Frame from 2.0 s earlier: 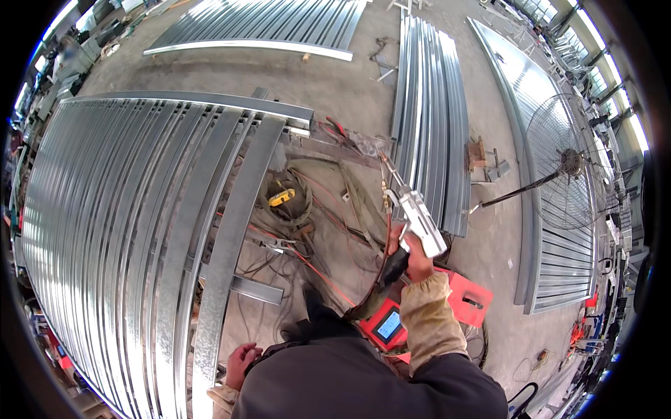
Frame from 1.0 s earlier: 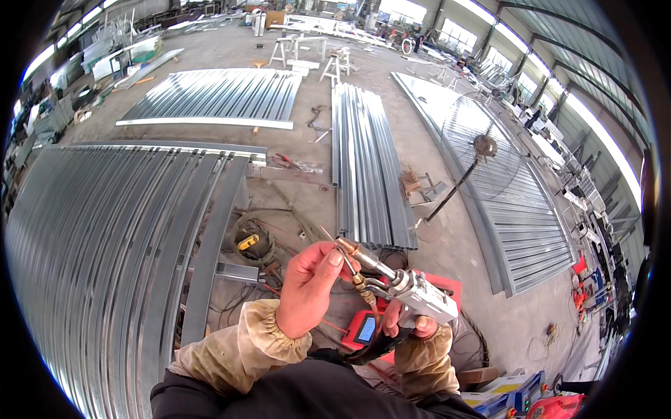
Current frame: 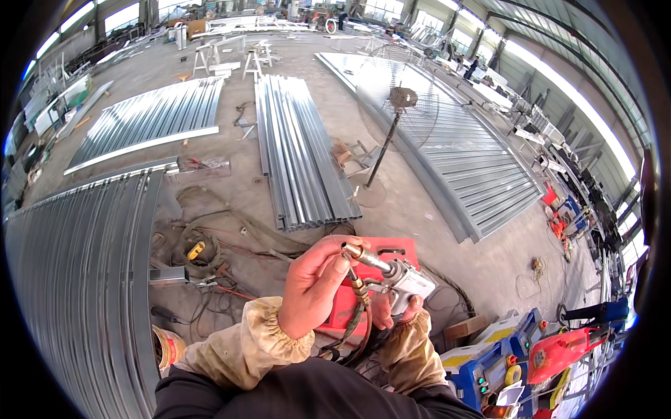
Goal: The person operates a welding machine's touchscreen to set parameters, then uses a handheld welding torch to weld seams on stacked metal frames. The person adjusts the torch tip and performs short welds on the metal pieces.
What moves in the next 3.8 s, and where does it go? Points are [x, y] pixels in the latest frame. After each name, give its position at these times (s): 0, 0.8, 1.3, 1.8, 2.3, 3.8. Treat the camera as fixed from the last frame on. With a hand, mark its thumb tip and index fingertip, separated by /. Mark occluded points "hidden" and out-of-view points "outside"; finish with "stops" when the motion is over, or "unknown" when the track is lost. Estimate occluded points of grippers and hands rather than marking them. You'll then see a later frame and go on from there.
silver handheld welding torch: [402, 279] [380, 289] [375, 296] [365, 291] [355, 296] [333, 294]
left hand: [347, 259]/[360, 243] [315, 246]/[321, 242] [315, 252]/[316, 250] [309, 252]/[306, 251] [296, 255]/[298, 250] [271, 255]/[281, 255]
right hand: [425, 300]/[378, 277] [395, 320]/[360, 317] [385, 331]/[352, 308] [383, 321]/[354, 300] [364, 330]/[345, 292] [332, 316]/[320, 322]

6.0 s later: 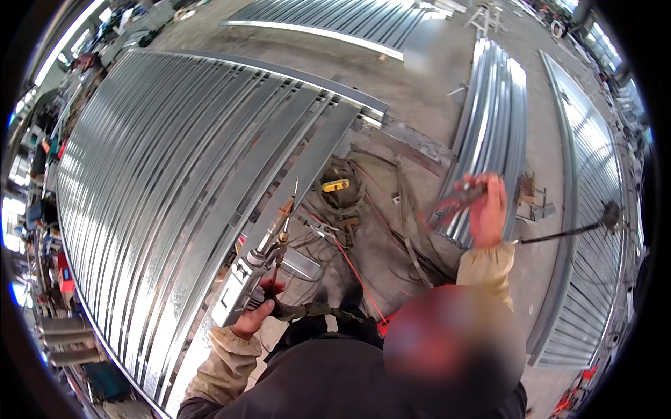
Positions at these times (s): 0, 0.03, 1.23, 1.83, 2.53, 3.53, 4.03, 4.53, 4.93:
silver handheld welding torch: [244, 278] [246, 277] [370, 404] outside outside outside outside outside outside
pliers with red and dark handles: [459, 202] [466, 219] outside outside hidden outside outside hidden hidden
left hand: [271, 304]/[269, 277] [271, 304]/[269, 277] outside/[366, 409] outside outside outside outside outside outside
right hand: [486, 178]/[478, 180] [501, 194]/[489, 199] outside/[442, 416] outside outside outside outside outside outside

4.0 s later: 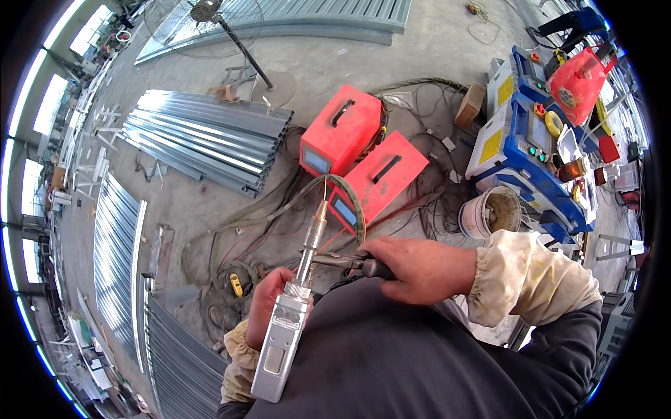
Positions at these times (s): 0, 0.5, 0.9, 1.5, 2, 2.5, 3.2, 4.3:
silver handheld welding torch: [288, 317] [299, 322] [307, 328] [304, 334] [305, 339] [305, 350] [314, 351] [305, 356]
pliers with red and dark handles: [359, 265] [369, 285] [363, 295] [355, 305] [359, 308] [366, 322] [368, 319] [359, 319]
left hand: [303, 289]/[296, 285] [314, 305]/[307, 286] [315, 306]/[314, 291] [310, 312]/[308, 297] [299, 311]/[299, 304] [294, 392]/[315, 346] [315, 382]/[323, 348] [312, 387]/[315, 358]
right hand: [385, 285]/[363, 254] [407, 307]/[379, 273] [402, 324]/[379, 280] [391, 335]/[368, 294] [394, 340]/[380, 310] [390, 343]/[378, 317] [395, 338]/[365, 315] [380, 331]/[343, 311]

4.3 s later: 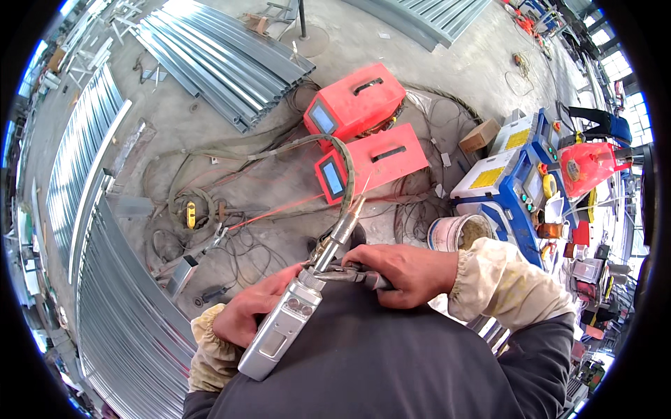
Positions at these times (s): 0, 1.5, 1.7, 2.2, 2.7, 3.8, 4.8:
silver handheld welding torch: [294, 309] [285, 199] [333, 156] [436, 86] [433, 97] [409, 118] [399, 120]
pliers with red and dark handles: [363, 278] [347, 231] hidden hidden hidden hidden hidden
left hand: [291, 350]/[308, 312] [315, 250]/[295, 195] [354, 199]/[327, 145] [396, 133]/[359, 77] outside outside outside
right hand: [382, 297]/[346, 264] [334, 256]/[328, 221] [328, 247]/[333, 190] [420, 183]/[388, 142] [431, 213]/[374, 161] [416, 223]/[367, 162] [407, 234]/[350, 174]

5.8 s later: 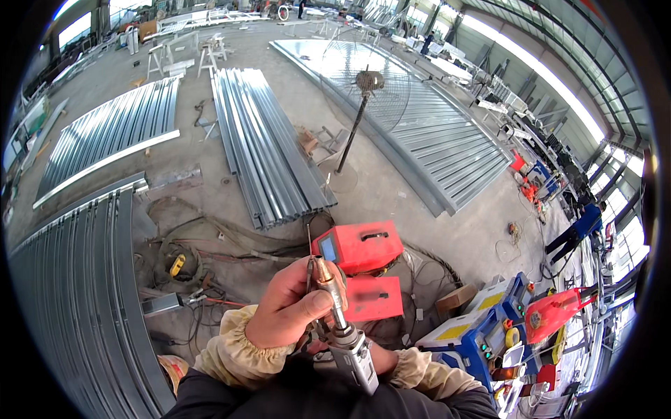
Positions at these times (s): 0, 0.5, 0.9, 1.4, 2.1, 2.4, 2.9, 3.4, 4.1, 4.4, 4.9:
silver handheld welding torch: [349, 346] [371, 350] [374, 352] [369, 347] [371, 348] [371, 350] [365, 344] [361, 336] [354, 335] [348, 338] [350, 343]
pliers with red and dark handles: hidden [380, 332] [387, 326] [393, 321] [407, 330] [397, 321] [396, 325] [391, 320] [379, 315] [377, 316] [374, 318]
left hand: [330, 297]/[334, 293] [367, 314]/[361, 307] [371, 316]/[369, 307] [371, 311]/[371, 303] [375, 315]/[370, 310] [379, 317]/[372, 312] [369, 309]/[362, 308] [364, 301]/[360, 297] [357, 301]/[355, 295] [353, 304]/[350, 298] [356, 311]/[358, 302]
right hand: [332, 373]/[314, 346] [381, 336]/[362, 320] [389, 325]/[366, 299] [401, 314]/[378, 293] [444, 322]/[446, 308] [414, 309]/[395, 294] [433, 312]/[424, 299] [430, 311]/[424, 300] [390, 304]/[361, 292] [385, 314]/[371, 293] [382, 304]/[349, 293]

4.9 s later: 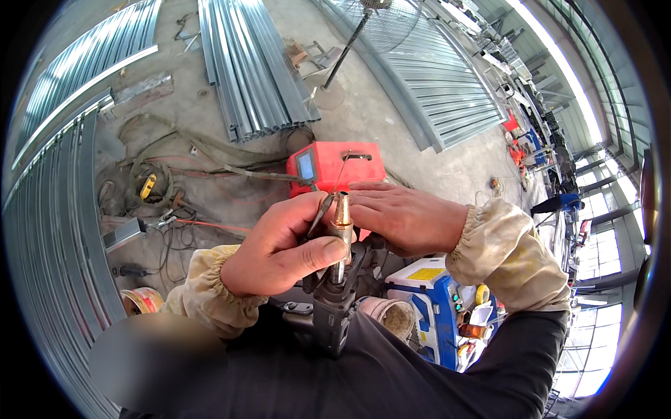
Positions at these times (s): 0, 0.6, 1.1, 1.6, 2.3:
silver handheld welding torch: [333, 296] [329, 309] [334, 313] [326, 307] [322, 295]
pliers with red and dark handles: [362, 257] [363, 269] [369, 275] [369, 272] [359, 257]
left hand: [346, 249]/[348, 235] [335, 264]/[335, 253] [343, 272]/[342, 261] [333, 265]/[334, 253] [333, 247]/[335, 235]
right hand: [373, 238]/[333, 219] [366, 255]/[348, 239] [384, 260]/[366, 247] [386, 259]/[376, 248] [373, 247]/[355, 231]

